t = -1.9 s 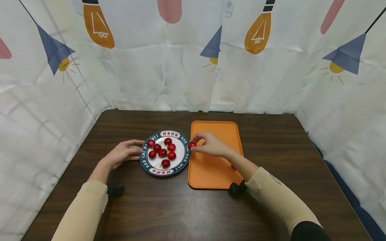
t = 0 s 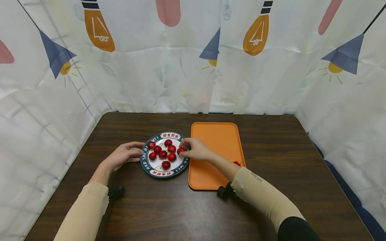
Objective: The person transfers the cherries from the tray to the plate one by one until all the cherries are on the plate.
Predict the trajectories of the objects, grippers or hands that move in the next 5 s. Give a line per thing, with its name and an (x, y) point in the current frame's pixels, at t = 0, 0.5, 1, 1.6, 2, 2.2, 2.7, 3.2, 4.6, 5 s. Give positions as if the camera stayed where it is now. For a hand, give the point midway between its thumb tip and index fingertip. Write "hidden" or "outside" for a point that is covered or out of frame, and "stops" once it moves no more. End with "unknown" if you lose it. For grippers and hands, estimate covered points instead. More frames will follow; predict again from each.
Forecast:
red cherry: (181, 151) (182, 153) (183, 154) (179, 152) (177, 146) (175, 144) stops
right hand: (173, 152) (174, 155) (174, 155) (171, 154) (169, 147) (168, 145) (168, 144) (177, 147) (200, 155) (205, 153)

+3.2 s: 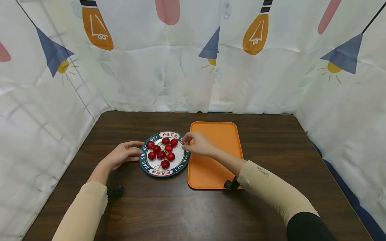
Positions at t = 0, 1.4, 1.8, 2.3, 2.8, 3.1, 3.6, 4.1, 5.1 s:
right hand: (176, 147) (200, 154) (205, 153) (207, 152) (208, 153) (208, 153) (211, 152) (217, 151) (229, 165)

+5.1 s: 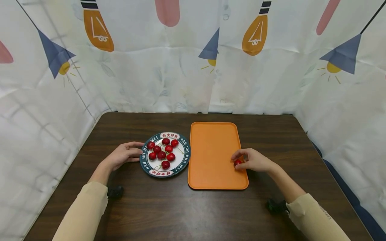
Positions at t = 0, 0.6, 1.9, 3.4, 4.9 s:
red cherry: (238, 163) (237, 162) (225, 153) (198, 156) hidden
right hand: (229, 165) (232, 164) (219, 155) (192, 157) unknown

